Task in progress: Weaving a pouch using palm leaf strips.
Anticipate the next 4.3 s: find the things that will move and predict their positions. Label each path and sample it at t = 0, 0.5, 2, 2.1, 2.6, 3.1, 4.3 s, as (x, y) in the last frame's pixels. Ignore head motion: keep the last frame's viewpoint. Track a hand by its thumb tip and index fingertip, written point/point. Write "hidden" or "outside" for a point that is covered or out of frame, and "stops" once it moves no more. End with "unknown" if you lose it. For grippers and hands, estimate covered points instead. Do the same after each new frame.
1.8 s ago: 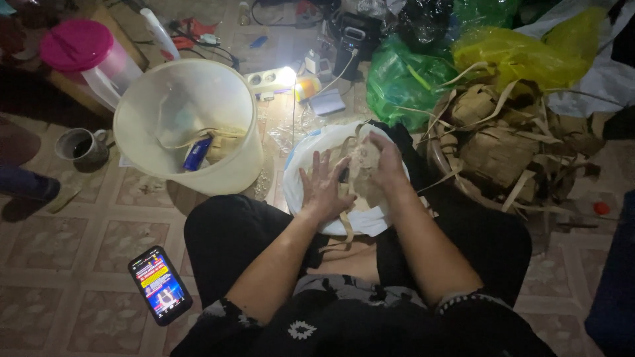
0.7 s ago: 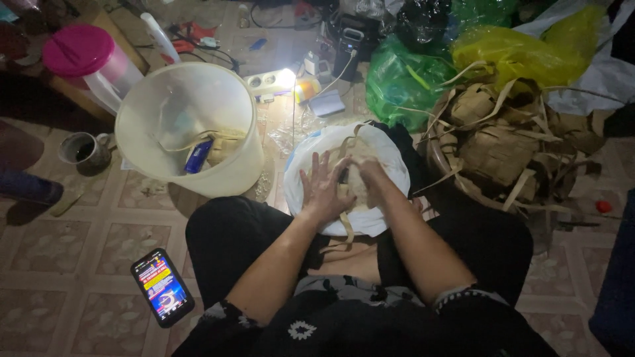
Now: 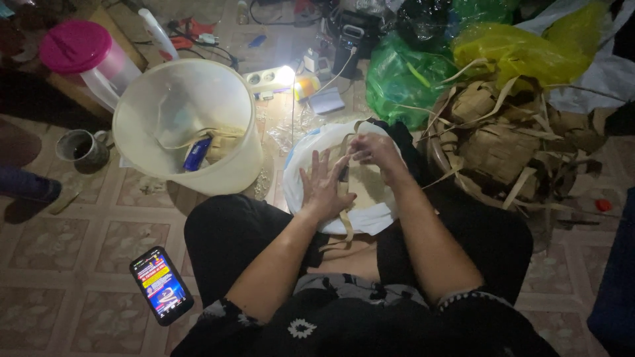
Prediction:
right hand: (362, 139)/(355, 141) (346, 158)/(348, 161) (364, 137)/(361, 136) (368, 133)/(365, 131) (357, 137)/(352, 142) (338, 163)/(339, 162) (348, 161)/(346, 159)

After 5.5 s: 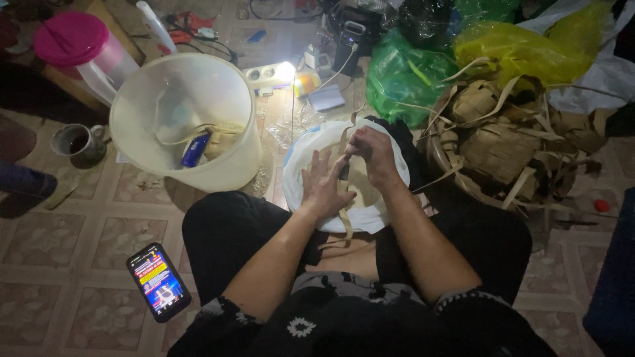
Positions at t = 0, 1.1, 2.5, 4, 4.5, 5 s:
right hand: (357, 131)/(352, 141) (360, 138)/(357, 146) (347, 141)/(345, 150) (345, 146)/(343, 155) (344, 146)/(343, 156) (352, 144)/(348, 144)

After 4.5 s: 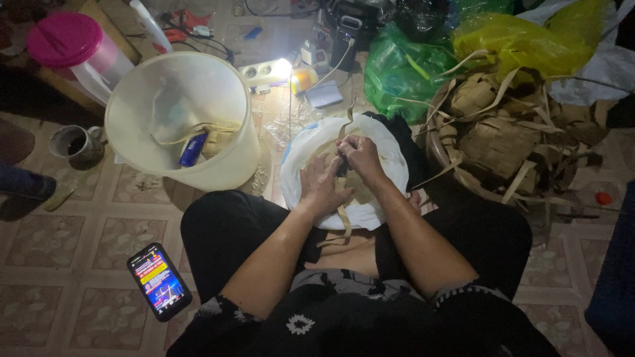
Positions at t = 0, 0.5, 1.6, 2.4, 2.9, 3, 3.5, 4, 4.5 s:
right hand: (340, 143)/(339, 153) (348, 141)/(345, 142) (360, 126)/(357, 132) (374, 127)/(369, 128) (356, 138)/(352, 142) (353, 146)/(350, 150) (359, 139)/(357, 138) (366, 123)/(354, 131) (344, 149)/(337, 155)

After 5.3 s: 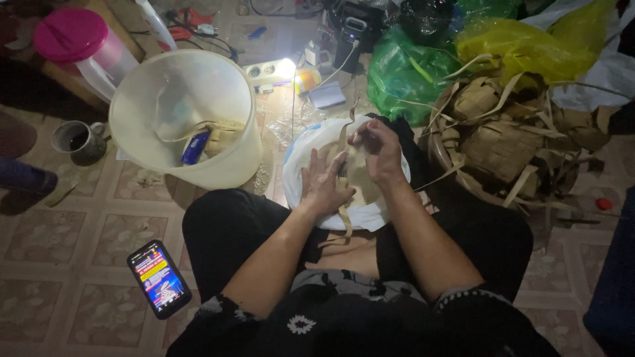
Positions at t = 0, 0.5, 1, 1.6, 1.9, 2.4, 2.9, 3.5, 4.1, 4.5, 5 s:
right hand: (370, 126)/(360, 130) (352, 147)/(349, 151) (380, 124)/(368, 123) (346, 154)/(341, 156) (348, 155)/(344, 157) (373, 123)/(367, 125) (354, 149)/(350, 148) (351, 147)/(343, 149) (357, 135)/(348, 137) (355, 152)/(350, 148) (350, 159)/(341, 162)

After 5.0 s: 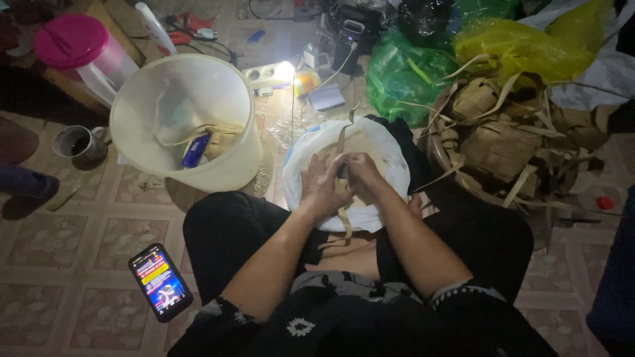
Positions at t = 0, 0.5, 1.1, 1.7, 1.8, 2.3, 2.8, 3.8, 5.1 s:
right hand: (348, 160)/(340, 163) (349, 178)/(350, 168) (341, 167)/(340, 165) (344, 184)/(346, 173) (342, 186)/(344, 176) (342, 171)/(343, 169) (340, 179)/(342, 178) (340, 180)/(345, 174) (345, 182)/(345, 176)

